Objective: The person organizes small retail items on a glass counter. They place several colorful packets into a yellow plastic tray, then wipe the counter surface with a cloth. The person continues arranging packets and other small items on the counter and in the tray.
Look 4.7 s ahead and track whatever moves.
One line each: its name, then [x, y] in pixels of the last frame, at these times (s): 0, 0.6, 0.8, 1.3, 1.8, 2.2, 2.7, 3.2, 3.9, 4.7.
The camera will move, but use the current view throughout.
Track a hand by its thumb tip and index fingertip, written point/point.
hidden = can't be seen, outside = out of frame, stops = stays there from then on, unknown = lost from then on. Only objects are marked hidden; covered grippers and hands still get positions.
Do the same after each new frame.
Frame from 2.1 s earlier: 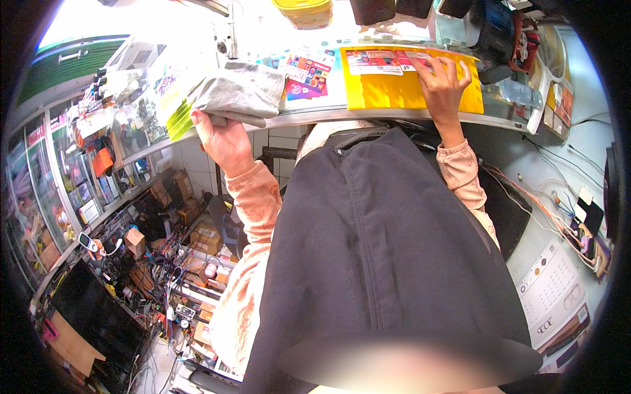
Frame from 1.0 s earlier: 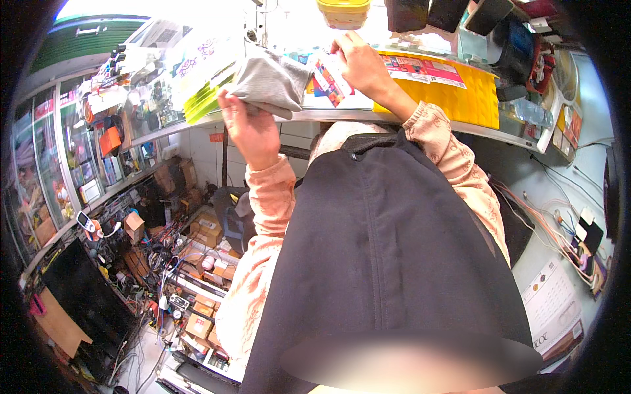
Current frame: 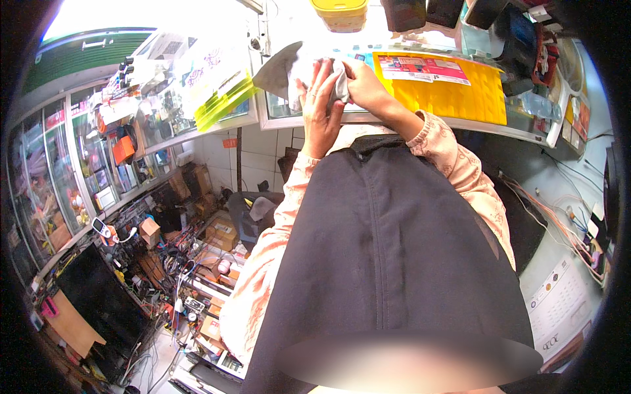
gray cloth: [294, 76] [294, 77] [294, 84] [302, 79] [295, 82] [295, 82] [295, 82] [305, 69] [279, 97] [287, 81]
red patterned SIM packet: [334, 94] [337, 92] [369, 94] [410, 101] [413, 106] [410, 103] [407, 96] stops
pink and purple SIM packet: [338, 87] [338, 87] [338, 87] [338, 87] [338, 87] [338, 87] [338, 87] [338, 87] [330, 83] [308, 94]
left hand: [344, 99]/[337, 74] [276, 75]/[272, 71] [259, 83]/[260, 80] [286, 80]/[277, 76] [376, 85]/[374, 69] [379, 63]/[378, 58] [369, 78]/[373, 66] [316, 82]/[297, 65] [257, 104]/[252, 98] [276, 94]/[284, 81]
right hand: [332, 72]/[327, 68] [344, 76]/[336, 72] [395, 79]/[385, 67] [435, 105]/[428, 101] [437, 103]/[430, 102] [435, 102]/[427, 99] [436, 100]/[434, 95] [439, 97]/[441, 89] [345, 74]/[342, 58] [322, 106]/[313, 91]

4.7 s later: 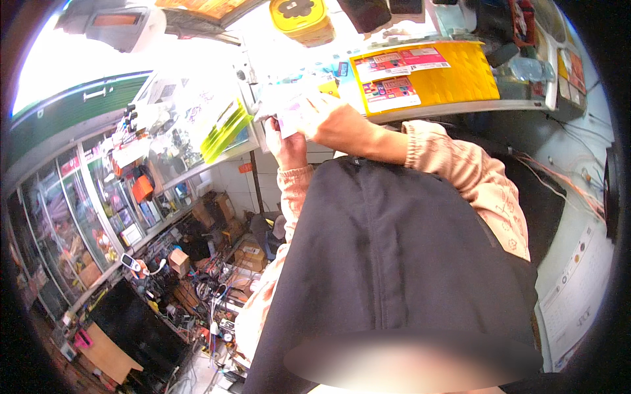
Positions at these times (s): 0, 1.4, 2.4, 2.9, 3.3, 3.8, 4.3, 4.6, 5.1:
gray cloth: [274, 104] [294, 94] [291, 98] [291, 97] [292, 97] [236, 101] [257, 114] [257, 106] [287, 87]
pink and purple SIM packet: [291, 114] [496, 54] [458, 57] [453, 57] stops
yellow IM3 SIM packet: [327, 90] [327, 90] [327, 90] [327, 90] [327, 90] [327, 90] [308, 95] [325, 77] [316, 83]
left hand: [268, 118]/[273, 105] [274, 96]/[275, 97] [274, 96]/[274, 97] [273, 96]/[274, 97] [266, 100]/[267, 97] [204, 117]/[211, 96] [215, 130]/[221, 110] [220, 126]/[225, 109] [287, 102]/[265, 93]
right hand: [308, 122]/[296, 110] [498, 74]/[500, 59] [461, 71]/[457, 57] [458, 71]/[454, 56] [461, 70]/[455, 56] [350, 90]/[341, 76] [323, 92]/[312, 69] [317, 90]/[313, 73] [291, 112]/[290, 97]

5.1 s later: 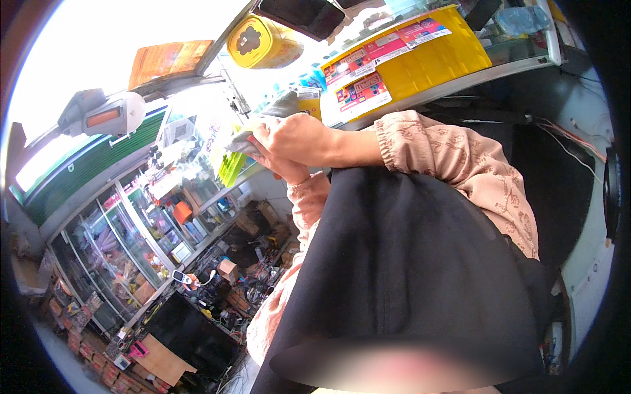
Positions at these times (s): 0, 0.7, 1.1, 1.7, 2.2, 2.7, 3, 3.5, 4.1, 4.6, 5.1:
gray cloth: [268, 114] [283, 143] [294, 164] [254, 138] [272, 124] [258, 140] [259, 140] [255, 143] [257, 149] [259, 149] [247, 154]
yellow IM3 SIM packet: [291, 104] [260, 133] [276, 132] [441, 6] [462, 27] [454, 22] [453, 20] [454, 21] [446, 16] [451, 19] [452, 22]
left hand: [273, 127]/[254, 122] [243, 149]/[244, 127] [247, 142]/[252, 120] [214, 157]/[230, 135] [225, 143]/[241, 126] [218, 157]/[232, 140] [218, 158]/[230, 141] [218, 161]/[228, 145] [218, 166]/[227, 150] [222, 165]/[232, 148] [211, 172]/[220, 155]
right hand: [268, 142]/[264, 129] [263, 121]/[251, 104] [271, 122]/[260, 104] [454, 14]/outside [479, 30]/[473, 20] [476, 26]/[466, 13] [473, 26]/[467, 18] [474, 31]/[466, 19] [436, 39]/[431, 33] [433, 44]/[423, 34] [324, 115]/[318, 109]

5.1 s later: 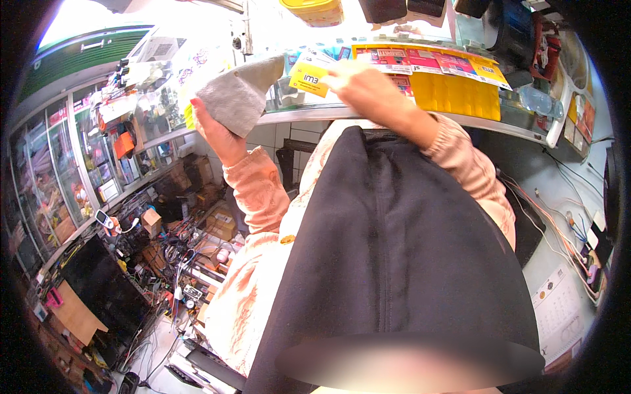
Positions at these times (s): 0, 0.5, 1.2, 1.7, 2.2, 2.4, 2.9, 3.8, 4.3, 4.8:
gray cloth: [238, 97] [245, 107] [258, 79] [271, 73] [266, 63] [266, 63] [263, 66] [281, 51] [289, 55] [282, 62]
yellow IM3 SIM packet: [312, 75] [303, 79] [277, 62] [378, 58] [488, 118] [491, 113] [492, 108] [482, 107] [483, 104] [490, 102]
left hand: [191, 102]/[204, 87] [202, 110]/[218, 95] [236, 89]/[248, 71] [225, 82]/[240, 63] [221, 72]/[232, 57] [221, 72]/[231, 57] [218, 77]/[226, 62] [257, 54]/[255, 50] [280, 60]/[276, 56] [281, 77]/[258, 70]
right hand: [339, 89]/[335, 81] [313, 73]/[309, 56] [284, 90]/[272, 68] [408, 77]/[401, 66] [498, 133]/[495, 127] [498, 125]/[494, 120] [503, 117]/[498, 113] [493, 114]/[487, 112] [505, 116]/[490, 111] [500, 120]/[507, 101]

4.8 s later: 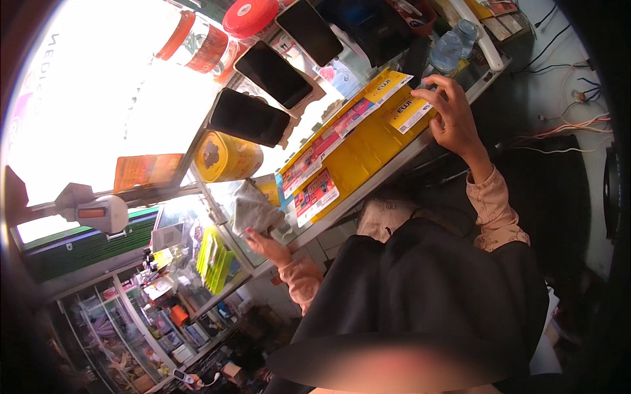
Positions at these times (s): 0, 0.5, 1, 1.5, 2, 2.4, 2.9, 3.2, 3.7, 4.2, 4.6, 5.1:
gray cloth: [255, 213] [239, 227] [239, 244] [240, 246] [246, 247] hidden hidden hidden [242, 236] [245, 239] [245, 240] [237, 220]
yellow IM3 SIM packet: [266, 188] [266, 188] [251, 209] [236, 231] [221, 252] [228, 245] [230, 246] [245, 256] [420, 133] [408, 96] [410, 91] [412, 87]
left hand: [261, 226]/[243, 228] [233, 255]/[227, 248] [230, 262]/[219, 259] [232, 263]/[222, 256] [232, 265]/[221, 252] [228, 246]/[221, 242] [223, 257]/[216, 235] [235, 283]/[220, 243] [224, 259]/[220, 240] [227, 262]/[222, 244] [227, 262]/[222, 244] [241, 212]/[231, 215]
right hand: [437, 113]/[417, 92] [412, 180]/[411, 173] [278, 234]/[269, 229] [261, 218]/[257, 217] [223, 239]/[217, 234] [239, 245]/[234, 228] [243, 251]/[217, 244] [252, 250]/[236, 251] [439, 144]/[437, 136] [436, 95]/[433, 89] [432, 90]/[428, 81] [430, 98]/[430, 88]

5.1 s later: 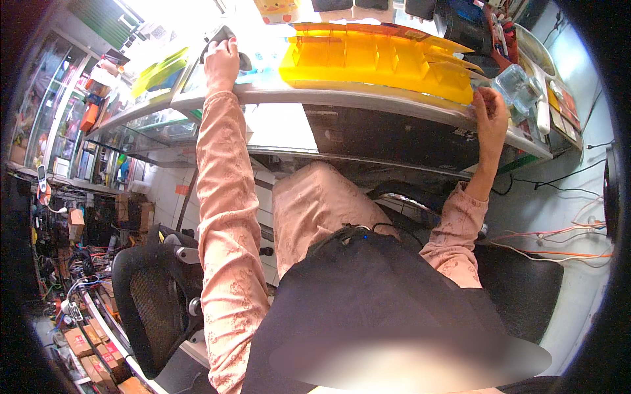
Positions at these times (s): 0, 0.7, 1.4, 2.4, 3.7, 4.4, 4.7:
gray cloth: [223, 43] [227, 56] [227, 56] [227, 56] [227, 56] hidden hidden
yellow plastic tray: [378, 62] [378, 61] [385, 62] [382, 62] [323, 117] [266, 206] [276, 213]
red patterned SIM packet: [316, 40] [318, 40] hidden [319, 37] [223, 108] [202, 257] [245, 265]
red patterned SIM packet: hidden hidden hidden hidden hidden [195, 226] [228, 249]
pink and purple SIM packet: hidden hidden hidden hidden hidden [253, 172] [260, 185]
yellow IM3 SIM packet: [449, 44] [449, 44] [453, 45] [451, 45] [421, 65] [288, 150] [276, 161]
yellow IM3 SIM packet: [454, 60] [456, 61] hidden [453, 59] [399, 98] [310, 173] [302, 175]
yellow IM3 SIM packet: [465, 73] [463, 73] [455, 62] [456, 63] [427, 104] [336, 170] [323, 168]
left hand: [234, 41]/[223, 41] [291, 67]/[277, 63] [301, 69]/[285, 66] [301, 71]/[286, 70] [211, 143]/[208, 129] [204, 288]/[201, 265] [225, 275]/[234, 257]
right hand: [475, 93]/[479, 90] [453, 96]/[468, 79] [480, 74]/[489, 64] [478, 73]/[482, 65] [455, 140]/[446, 133] [355, 176]/[340, 172] [337, 162]/[324, 159]

